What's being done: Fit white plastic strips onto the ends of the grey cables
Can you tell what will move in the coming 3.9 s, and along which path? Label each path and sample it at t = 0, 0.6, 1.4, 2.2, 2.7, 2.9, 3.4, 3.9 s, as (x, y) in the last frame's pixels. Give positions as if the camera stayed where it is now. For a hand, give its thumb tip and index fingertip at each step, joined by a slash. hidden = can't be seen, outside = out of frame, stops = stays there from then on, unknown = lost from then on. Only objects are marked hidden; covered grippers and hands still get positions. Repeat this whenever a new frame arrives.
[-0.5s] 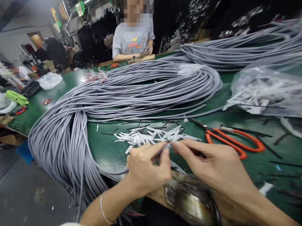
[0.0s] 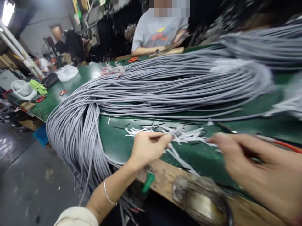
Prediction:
grey cable: (158, 139) (160, 140) (154, 136) (161, 138) (160, 138) (163, 143) (156, 134) (163, 143)
white plastic strip: (174, 134) (176, 133) hidden (176, 134) (176, 134) (179, 133) stops
left hand: (170, 134)/(176, 137) (176, 135)/(178, 137) (167, 132)/(174, 139) (170, 132)/(177, 143) (171, 135)/(177, 134) (175, 138)/(180, 133) (164, 131)/(173, 130) (173, 137)/(182, 133)
right hand: (212, 133)/(204, 140) (198, 138)/(191, 149) (200, 155)/(197, 171) (206, 130)/(194, 135) (205, 132)/(192, 136) (205, 132)/(192, 137) (191, 150)/(186, 162) (184, 137)/(176, 137)

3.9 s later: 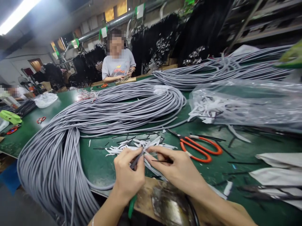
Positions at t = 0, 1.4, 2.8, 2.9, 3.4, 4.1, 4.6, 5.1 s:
grey cable: (135, 162) (140, 163) (147, 165) (150, 167) (149, 166) (141, 169) (139, 158) (135, 161)
white plastic strip: (144, 151) (145, 152) (151, 157) (153, 160) (154, 160) (154, 162) (148, 156) (147, 159)
thin black tube: (163, 161) (169, 170) hidden hidden hidden (177, 170) (173, 171) hidden
left hand: (140, 155)/(146, 150) (146, 146)/(143, 155) (155, 161)/(157, 172) (156, 163)/(159, 173) (156, 163)/(162, 176) (155, 161)/(153, 179) (151, 157)/(154, 162) (145, 158)/(155, 163)
right hand: (147, 154)/(143, 155) (148, 157)/(144, 161) (151, 151)/(152, 161) (153, 152)/(153, 161) (154, 154)/(157, 166) (154, 154)/(165, 169) (153, 151)/(158, 166) (149, 152)/(169, 171)

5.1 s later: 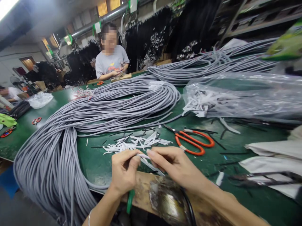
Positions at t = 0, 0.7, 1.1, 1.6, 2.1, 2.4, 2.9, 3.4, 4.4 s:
grey cable: (132, 159) (130, 160) (134, 164) (133, 162) (132, 163) (131, 163) (135, 165) (135, 168) (133, 164)
thin black tube: hidden hidden hidden (171, 163) (171, 167) (173, 166) (175, 166) (175, 167) (177, 172)
left hand: (141, 156)/(151, 159) (139, 153)/(146, 155) (144, 156)/(151, 160) (142, 155)/(149, 156) (143, 153)/(147, 162) (142, 153)/(147, 163) (144, 156)/(147, 169) (146, 158)/(150, 167) (144, 152)/(144, 171)
right hand: (145, 149)/(164, 167) (145, 151)/(160, 165) (147, 144)/(154, 159) (148, 151)/(144, 153) (147, 151)/(144, 156) (146, 151)/(143, 156) (146, 150)/(148, 159) (147, 148)/(156, 163) (149, 151)/(149, 162)

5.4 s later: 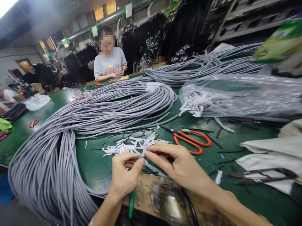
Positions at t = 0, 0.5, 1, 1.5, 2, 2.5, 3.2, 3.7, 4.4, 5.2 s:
grey cable: (138, 161) (137, 163) (139, 162) (142, 165) (143, 165) (141, 161) (141, 163) (130, 161) (140, 165) (134, 155)
white plastic strip: (143, 154) (145, 153) (146, 154) (148, 158) (150, 158) (147, 154) (147, 156) (143, 156) (148, 161) (139, 149)
thin black tube: (171, 161) (170, 164) (171, 164) (170, 163) (174, 167) (171, 167) (170, 157) (179, 165) (178, 160) hidden
left hand: (145, 159)/(147, 159) (144, 159)/(147, 159) (145, 159)/(147, 160) (147, 162)/(151, 163) (151, 162)/(153, 164) (150, 160)/(151, 167) (147, 162)/(148, 165) (140, 153)/(142, 160) (148, 158)/(154, 177) (137, 152)/(144, 148)
right hand: (147, 151)/(144, 156) (148, 152)/(146, 158) (150, 151)/(148, 160) (149, 149)/(156, 163) (150, 151)/(158, 166) (146, 152)/(151, 164) (152, 146)/(166, 162) (145, 152)/(152, 163) (144, 150)/(148, 161) (140, 157)/(146, 175)

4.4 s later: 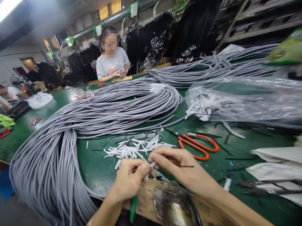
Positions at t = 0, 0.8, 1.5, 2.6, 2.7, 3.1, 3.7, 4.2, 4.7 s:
grey cable: (144, 168) (137, 158) (140, 159) (148, 174) (143, 167) (148, 165) (145, 152) (135, 158) (135, 160)
white plastic strip: (153, 164) (143, 151) (145, 152) (159, 161) (153, 156) (156, 163) (153, 146) (150, 148) (151, 151)
left hand: (153, 161)/(158, 181) (141, 155)/(148, 150) (143, 157)/(150, 152) (152, 162)/(161, 164) (152, 161)/(159, 162) (159, 163)/(163, 175) (150, 151)/(154, 150) (144, 151)/(154, 157) (146, 152)/(156, 161)
right hand: (149, 153)/(153, 165) (145, 160)/(150, 178) (146, 158)/(152, 177) (164, 137)/(166, 155) (168, 135)/(165, 148) (155, 155)/(158, 164) (158, 143)/(151, 147) (165, 143)/(161, 148) (164, 143)/(160, 149)

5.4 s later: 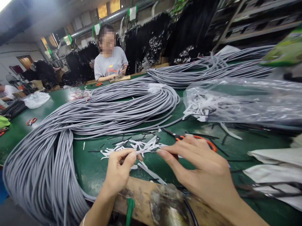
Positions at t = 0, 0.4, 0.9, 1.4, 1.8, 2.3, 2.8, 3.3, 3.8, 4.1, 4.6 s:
grey cable: (132, 154) (134, 158) (131, 162) (130, 163) (130, 164) (131, 163) (136, 158) (138, 159) (135, 161) (134, 162) (142, 165)
white plastic strip: (142, 151) (145, 153) (146, 152) (146, 152) (146, 153) (145, 155) (146, 153) (145, 152) (148, 156) stops
left hand: (137, 149)/(143, 162) (141, 153)/(148, 166) (141, 155)/(150, 166) (141, 155)/(149, 165) (141, 155)/(149, 167) (141, 154)/(137, 170) (146, 156)/(149, 163) (147, 158)/(150, 158) (144, 159)/(149, 158) (144, 158)/(150, 158) (150, 164)/(153, 163)
right hand: (160, 146)/(161, 157) (159, 148)/(158, 156) (158, 147)/(157, 154) (157, 148)/(159, 155) (158, 148)/(160, 155) (157, 150)/(157, 157) (154, 152)/(155, 160) (159, 146)/(159, 153) (157, 150)/(158, 156) (160, 153)/(157, 158) (157, 151)/(156, 158)

